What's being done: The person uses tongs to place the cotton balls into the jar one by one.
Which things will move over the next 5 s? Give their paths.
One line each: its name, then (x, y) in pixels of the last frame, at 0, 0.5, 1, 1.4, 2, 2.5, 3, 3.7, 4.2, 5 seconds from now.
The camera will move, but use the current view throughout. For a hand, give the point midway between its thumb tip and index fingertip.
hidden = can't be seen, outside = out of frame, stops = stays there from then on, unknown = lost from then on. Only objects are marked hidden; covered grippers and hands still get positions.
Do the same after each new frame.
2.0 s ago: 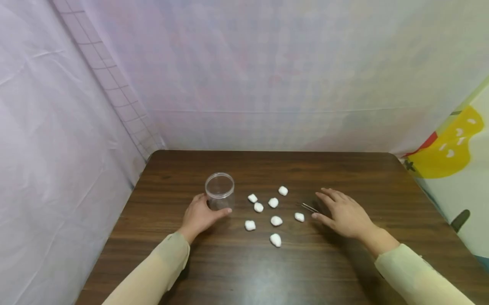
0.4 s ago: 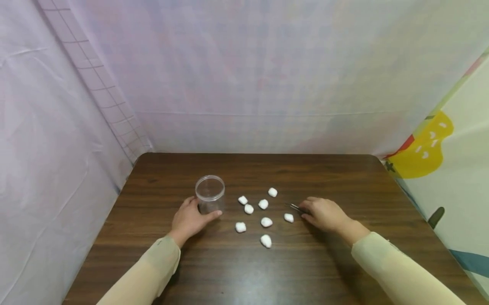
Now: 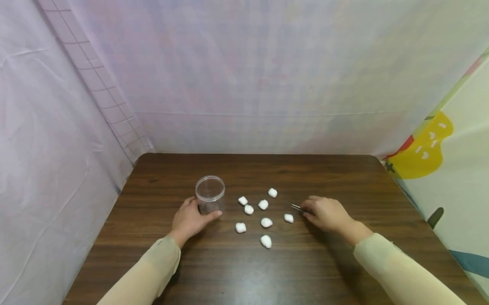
small metal tongs: (300, 208) (299, 210) (301, 215) (299, 217) (299, 218) (300, 218) (300, 216) (286, 203) (261, 183) (224, 183)
white cotton ball: (288, 218) (288, 218) (288, 218) (288, 218) (288, 218) (288, 219) (289, 217) (276, 204) (250, 184) (216, 186)
right hand: (308, 209) (311, 211) (313, 216) (310, 218) (311, 218) (310, 218) (311, 216) (297, 203) (272, 183) (239, 182)

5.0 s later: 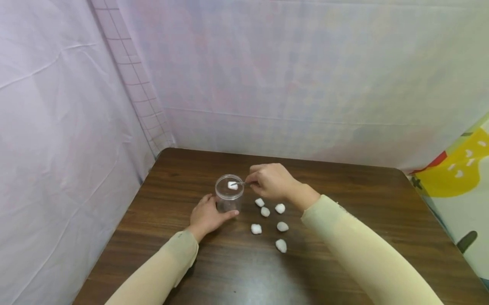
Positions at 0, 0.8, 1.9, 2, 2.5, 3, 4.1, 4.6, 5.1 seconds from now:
small metal tongs: (241, 183) (273, 187) (302, 199) (302, 199) (301, 199) (300, 199) (301, 198) (283, 186) (254, 176)
white cotton ball: (232, 185) (220, 207) stops
white cotton ball: (289, 197) (289, 197) (289, 197) (289, 197) (289, 197) (290, 197) (291, 197) (271, 186) (243, 177)
right hand: (256, 183) (285, 189) (314, 202) (315, 201) (312, 200) (311, 200) (313, 198) (295, 187) (270, 177)

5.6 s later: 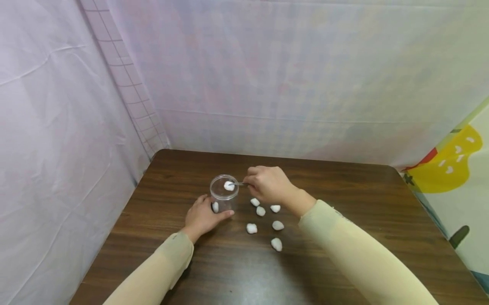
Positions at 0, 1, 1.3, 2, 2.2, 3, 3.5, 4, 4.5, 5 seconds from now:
small metal tongs: (239, 184) (274, 188) (290, 200) (295, 205) (294, 206) (287, 206) stops
white cotton ball: (229, 186) (231, 209) stops
right hand: (255, 183) (286, 190) (300, 201) (305, 206) (305, 207) (300, 208) stops

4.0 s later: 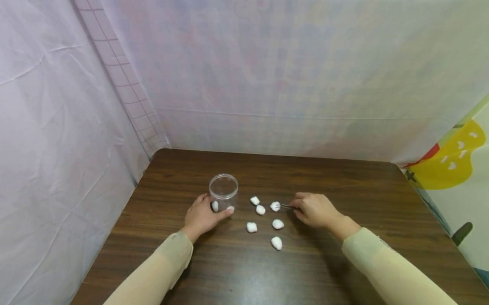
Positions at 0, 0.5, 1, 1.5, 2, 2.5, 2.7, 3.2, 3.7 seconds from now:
small metal tongs: (287, 205) (286, 206) (286, 207) (286, 206) (289, 204) (292, 202) (291, 200) (280, 187) (251, 176)
white cotton ball: (275, 206) (275, 206) (275, 206) (275, 206) (277, 205) (280, 203) (279, 201) (267, 187) (237, 177)
right hand: (299, 208) (298, 208) (298, 207) (298, 207) (302, 206) (304, 204) (303, 202) (292, 188) (264, 177)

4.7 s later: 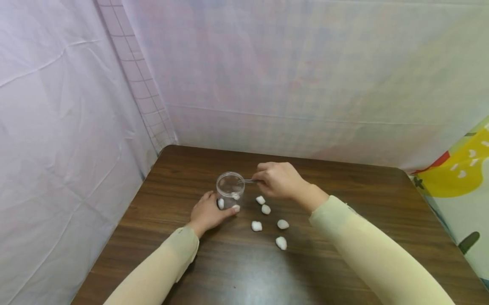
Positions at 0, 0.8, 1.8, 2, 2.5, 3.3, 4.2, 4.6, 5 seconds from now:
small metal tongs: (248, 180) (297, 212) (294, 223) (294, 223) (294, 223) (294, 221) (276, 183) (256, 175) (247, 178)
white cotton ball: (283, 225) (283, 225) (283, 225) (283, 225) (282, 224) (283, 221) (264, 186) (244, 176) (235, 181)
right hand: (264, 180) (309, 214) (307, 222) (306, 223) (305, 224) (306, 221) (288, 185) (268, 176) (261, 179)

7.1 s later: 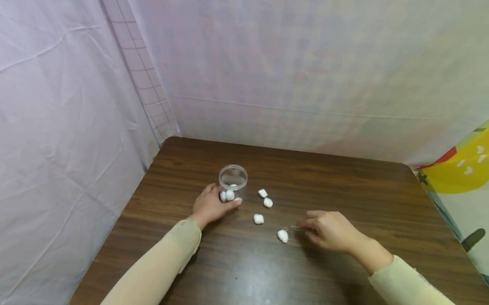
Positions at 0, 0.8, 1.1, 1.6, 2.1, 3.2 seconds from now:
small metal tongs: (295, 227) (294, 232) (293, 231) (294, 233) (294, 232) (287, 209)
white cotton ball: (283, 236) (283, 236) (283, 236) (283, 236) (282, 237) (276, 213)
right hand: (309, 228) (307, 232) (307, 232) (307, 233) (306, 233) (301, 209)

